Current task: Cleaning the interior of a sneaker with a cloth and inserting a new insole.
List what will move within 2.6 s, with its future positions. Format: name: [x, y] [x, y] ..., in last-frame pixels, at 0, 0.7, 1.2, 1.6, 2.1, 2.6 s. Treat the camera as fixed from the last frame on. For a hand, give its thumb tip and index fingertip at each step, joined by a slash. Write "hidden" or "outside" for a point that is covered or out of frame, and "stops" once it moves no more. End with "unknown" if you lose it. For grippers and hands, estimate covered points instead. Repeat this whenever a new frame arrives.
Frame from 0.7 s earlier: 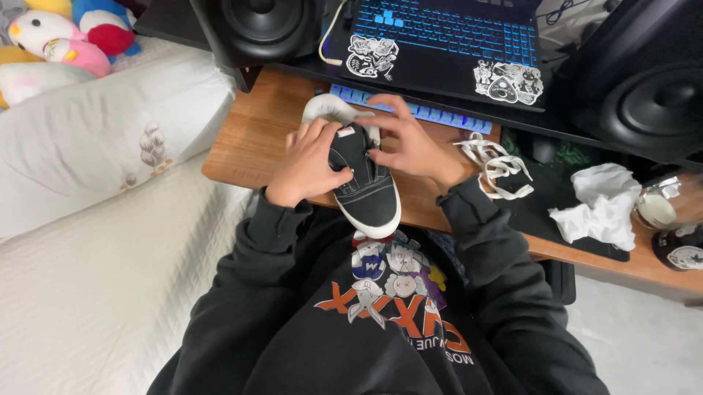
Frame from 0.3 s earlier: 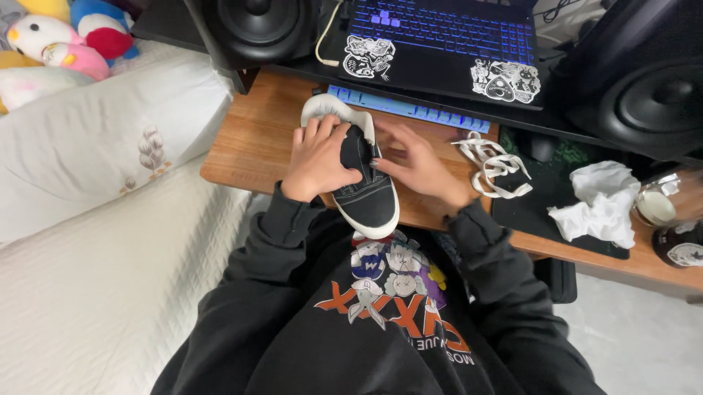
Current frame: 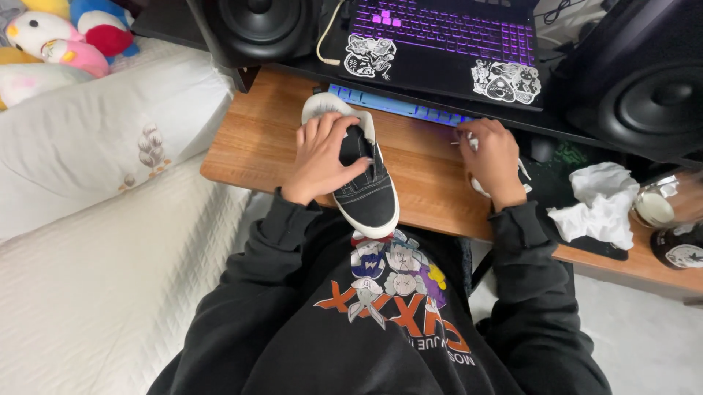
left hand: [362, 166]/[355, 122] [383, 173]/[368, 171] [379, 167]/[370, 171] [377, 170]/[368, 170] [372, 174]/[370, 170] [371, 175]/[372, 172]
right hand: [462, 137]/[458, 129] [487, 113]/[480, 106] [405, 167]/[396, 154] [393, 173]/[389, 166] [391, 176]/[397, 168] [394, 176]/[404, 170]

